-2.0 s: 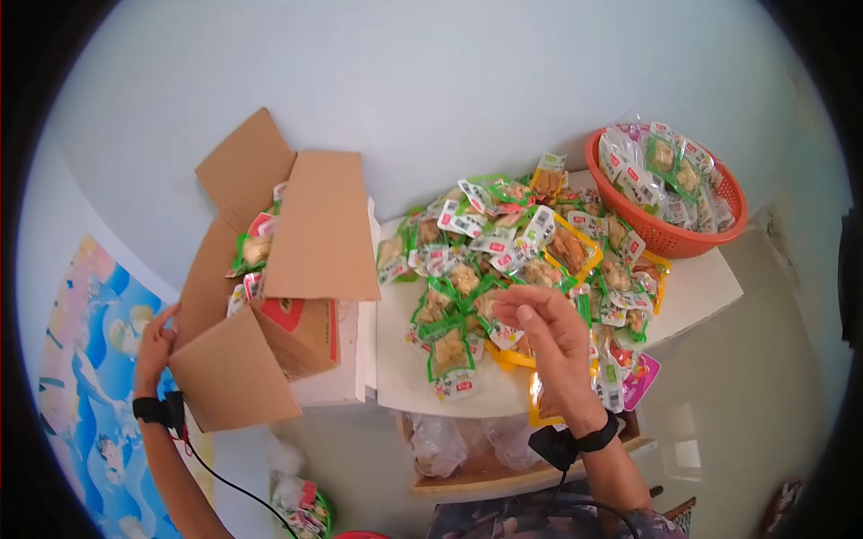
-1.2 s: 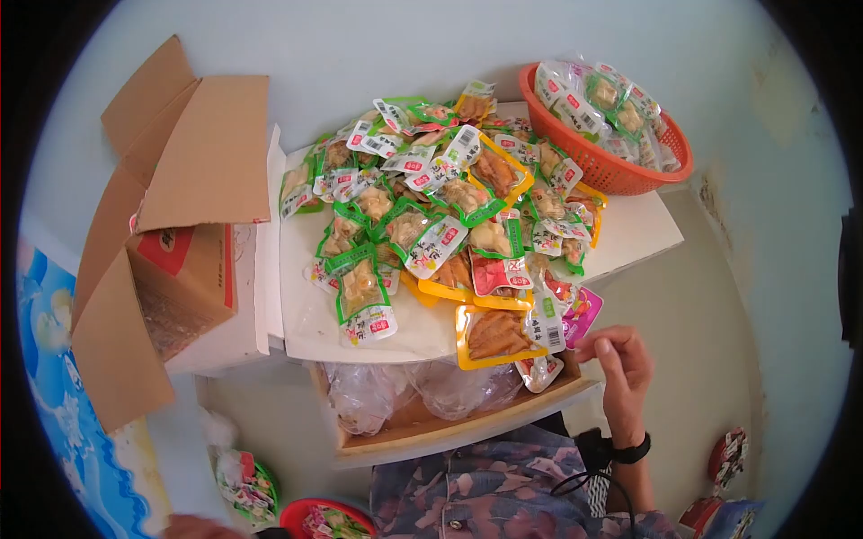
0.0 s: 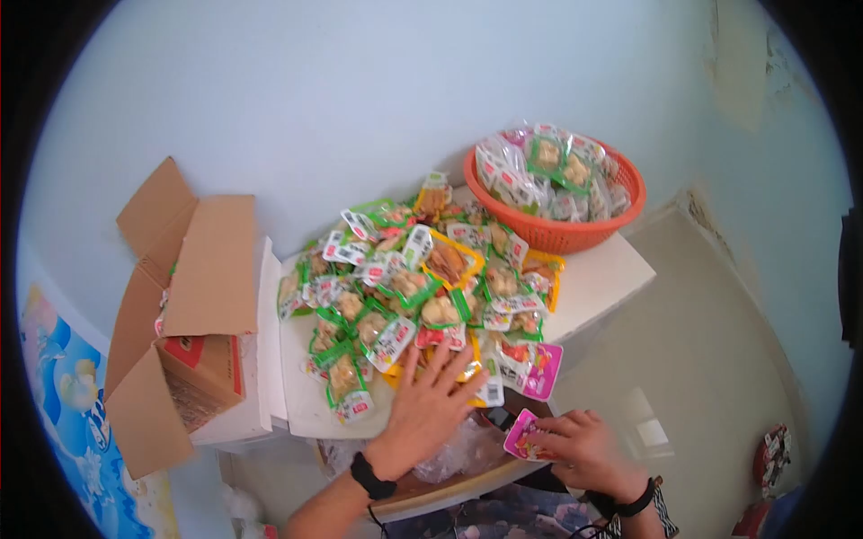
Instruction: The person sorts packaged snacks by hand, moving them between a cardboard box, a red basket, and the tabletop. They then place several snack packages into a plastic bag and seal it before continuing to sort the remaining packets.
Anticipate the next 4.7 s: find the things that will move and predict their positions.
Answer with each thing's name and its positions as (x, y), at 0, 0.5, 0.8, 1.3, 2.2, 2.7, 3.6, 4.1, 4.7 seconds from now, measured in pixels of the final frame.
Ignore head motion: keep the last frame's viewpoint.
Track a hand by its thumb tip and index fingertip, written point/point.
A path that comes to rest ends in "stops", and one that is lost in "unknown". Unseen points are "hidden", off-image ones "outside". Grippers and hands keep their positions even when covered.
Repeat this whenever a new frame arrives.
clear zip bag: hidden (405, 409) (405, 409) (405, 409) (405, 409) (418, 411) (461, 389) (466, 405) (407, 413)
small pink snack packet: (527, 435) (508, 350) (454, 318) (443, 310) hidden hidden hidden hidden hidden
yellow snack packet: (475, 373) (415, 343) (389, 343) (383, 347) (370, 350) (370, 350) hidden hidden hidden
white and pink snack packet: (534, 369) (484, 357) (450, 342) (430, 338) stops
pile of snack packets: (418, 283) (417, 281) (412, 274) (405, 286) (367, 293) (367, 293) (399, 270) (411, 269) (411, 269)
left hand: (467, 407)/(485, 374) (400, 366)/(420, 335) (369, 367)/(389, 334) (369, 388)/(377, 352) (375, 466)/(371, 448) (376, 430)/(372, 392) (370, 334)/(366, 324) (352, 376)/(359, 353) (446, 453)/(445, 440)
right hand: (552, 462)/(529, 441) (537, 371)/(508, 352) (494, 325)/(459, 318) (470, 324)/(453, 303) (445, 442)/(423, 424) (435, 435)/(418, 427) (518, 439)/(515, 432) (532, 428)/(535, 405) (468, 453)/(468, 447)

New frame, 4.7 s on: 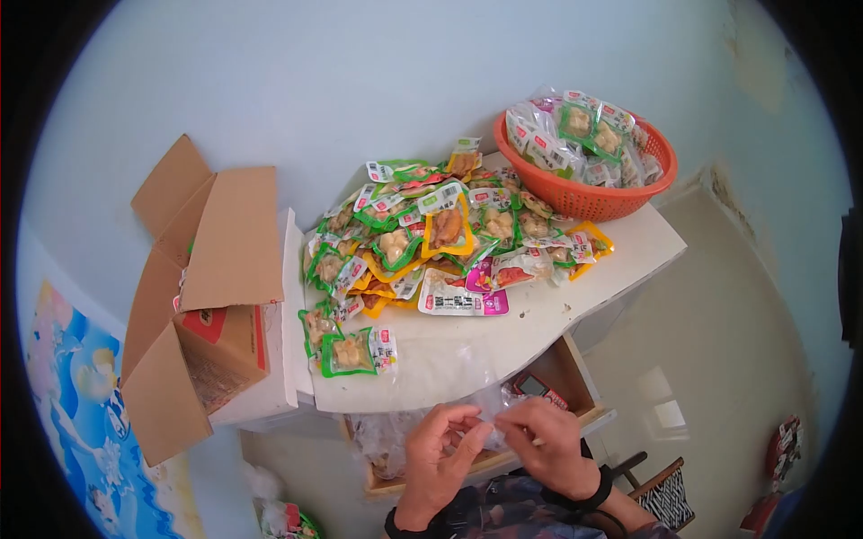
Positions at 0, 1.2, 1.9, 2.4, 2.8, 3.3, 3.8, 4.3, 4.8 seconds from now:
clear zip bag: (438, 384) (421, 412) (423, 422) (362, 439) (348, 458) (356, 424) (410, 363) (420, 375) (385, 384)
green snack packet: (356, 352) (356, 352) (356, 352) (356, 352) (346, 355) (374, 342) (519, 360) (434, 384) (376, 399)
left hand: (481, 427)/(480, 413) (443, 444)/(438, 440) (447, 444)/(432, 428) (334, 469)/(321, 458) (318, 468)/(298, 455) (338, 432)/(307, 412) (459, 371)/(446, 328) (478, 399)/(488, 364) (451, 416)/(458, 389)
right hand: (505, 426)/(505, 420) (475, 428)/(472, 426) (461, 431)/(467, 426) (397, 410)/(396, 405) (369, 355)/(380, 335) (399, 352)/(409, 335) (533, 383)/(544, 364) (480, 391)/(464, 361) (427, 392)/(405, 361)

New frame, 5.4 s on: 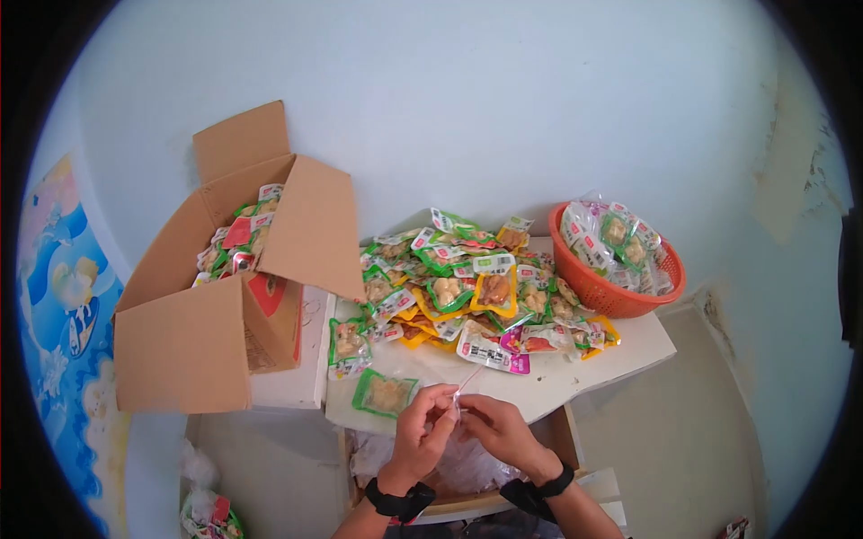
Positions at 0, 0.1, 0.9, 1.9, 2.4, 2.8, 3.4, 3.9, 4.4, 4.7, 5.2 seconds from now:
clear zip bag: (411, 384) (403, 390) (406, 388) (420, 390) (434, 389) (419, 391) (431, 394) (451, 392) (456, 385) (455, 389) (449, 397)
green snack packet: (387, 395) (387, 395) (386, 395) (406, 391) (423, 389) (406, 391) (408, 391) (416, 393) (403, 381) (420, 395) (429, 411)
green snack packet: hidden hidden hidden (527, 405) (522, 442) (483, 421) (485, 426) (449, 390) (451, 368) (447, 367) (427, 376)
left hand: (454, 414)/(456, 390) (454, 410)/(452, 387) (453, 411)/(452, 387) (466, 407)/(463, 403) (474, 418)/(472, 414) (442, 415)/(439, 411) (483, 425)/(486, 419) (518, 427)/(519, 418) (456, 406)/(447, 385) (416, 397)/(389, 346) (418, 419)/(394, 338)
right hand: (463, 419)/(452, 402) (499, 393)/(490, 384) (535, 285)/(532, 260) (566, 404)/(568, 400) (557, 428)/(561, 421) (519, 408)/(521, 407) (505, 417)/(508, 412) (491, 408)/(486, 386) (473, 395)/(481, 359) (477, 389)/(482, 355) (470, 384)/(454, 357)

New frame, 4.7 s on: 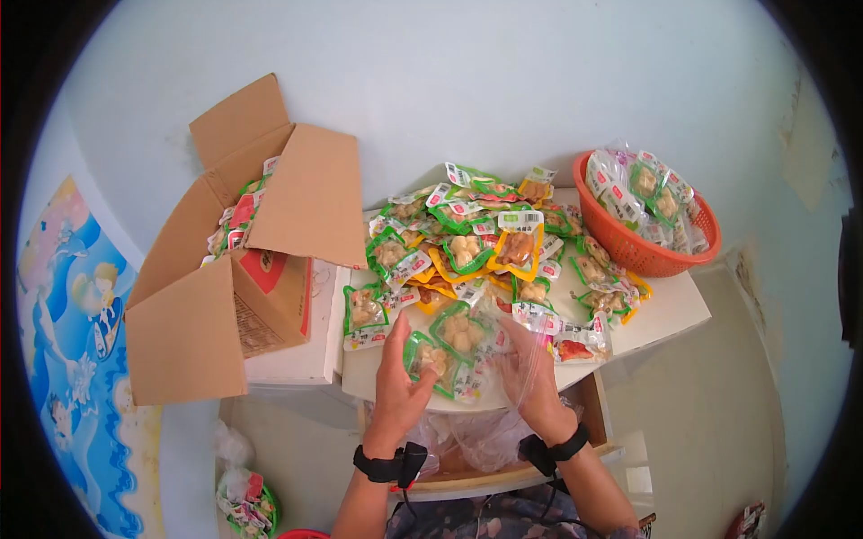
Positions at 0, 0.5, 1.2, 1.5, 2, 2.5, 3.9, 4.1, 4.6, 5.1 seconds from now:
clear zip bag: (475, 357) (469, 366) (484, 345) (473, 351) (473, 351) (473, 351) (471, 357) (464, 361) (447, 372) (468, 374)
green snack packet: (434, 367) (443, 383) hidden hidden hidden (439, 379) (439, 378) (419, 379) (402, 380) (422, 377)
green snack packet: (465, 333) (443, 344) (445, 327) (448, 333) (448, 333) (448, 333) (449, 338) (438, 341) (429, 347) (441, 343)
green snack packet: (607, 302) (607, 302) (607, 302) (607, 302) (593, 307) (614, 331) (530, 380) (475, 380) (428, 387) hidden
left hand: (432, 368)/(401, 313) (434, 392)/(405, 305) (482, 387)/(476, 339) (470, 383)/(471, 350) (470, 387)/(470, 351) (523, 398)/(505, 365) (505, 393)/(504, 385) (515, 400)/(514, 390) (512, 402)/(513, 392) (384, 346)/(377, 318)
right hand: (498, 357)/(502, 320) (491, 352)/(472, 323) (563, 372)/(555, 356) (643, 312)/(648, 303) (616, 310)/(623, 295) (644, 340)/(645, 326) (557, 387)/(555, 386) (519, 387)/(514, 376) (468, 407)/(460, 394) (499, 384)/(491, 372)

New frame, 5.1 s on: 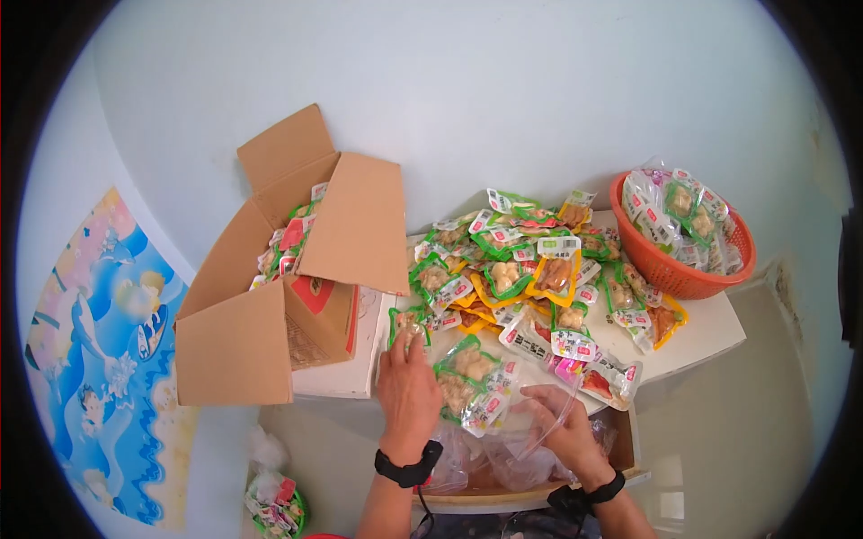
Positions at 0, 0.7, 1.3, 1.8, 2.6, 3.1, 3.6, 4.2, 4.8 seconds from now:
clear zip bag: (499, 395) (505, 393) (548, 398) (548, 398) (518, 397) (465, 393) (474, 391) (530, 406) (511, 394)
green snack packet: (456, 396) (460, 396) (468, 398) (474, 400) (462, 399) (441, 402) (446, 397) (463, 403) (477, 408)
green snack packet: (476, 365) (481, 364) (489, 367) (497, 369) (486, 369) (466, 368) (473, 366) hidden hidden
green snack packet: (409, 327) (407, 331) (473, 309) (659, 399) (546, 406) (488, 371) hidden hidden hidden
left hand: (424, 366)/(418, 340) (412, 387)/(400, 354) (511, 424)/(494, 375) (614, 493)/(639, 466) (539, 435)/(552, 416) (543, 438)/(555, 418) (550, 431)/(551, 418) (518, 366)/(533, 338) (515, 351)/(510, 346)
right hand: (530, 406)/(524, 394) (536, 406)/(525, 398) (601, 420)/(587, 410) (670, 415)/(653, 402) (571, 405)/(561, 408) (504, 388)/(500, 377) (539, 381)/(542, 357) (550, 472)/(556, 458) (547, 416)/(543, 421)

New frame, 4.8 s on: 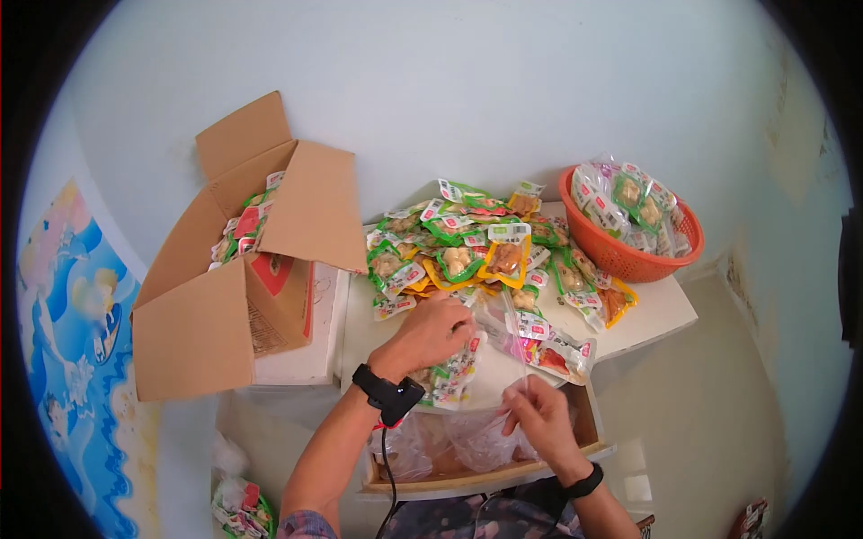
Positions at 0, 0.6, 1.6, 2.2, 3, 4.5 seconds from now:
clear zip bag: (475, 364) (420, 337) (439, 333) (437, 349) (435, 356) (386, 342)
green snack packet: hidden (462, 340) (469, 365) (470, 377) (471, 381) (470, 374)
left hand: (471, 330)/(466, 326) (407, 366)/(387, 337) (414, 349)/(426, 340) (407, 347)/(413, 332) (366, 314)/(381, 302) (386, 395)/(437, 363)
right hand: (509, 391)/(505, 397) (480, 303)/(479, 292) (471, 332)/(470, 301) (479, 341)/(468, 327) (484, 324)/(469, 314) (463, 392)/(477, 338)

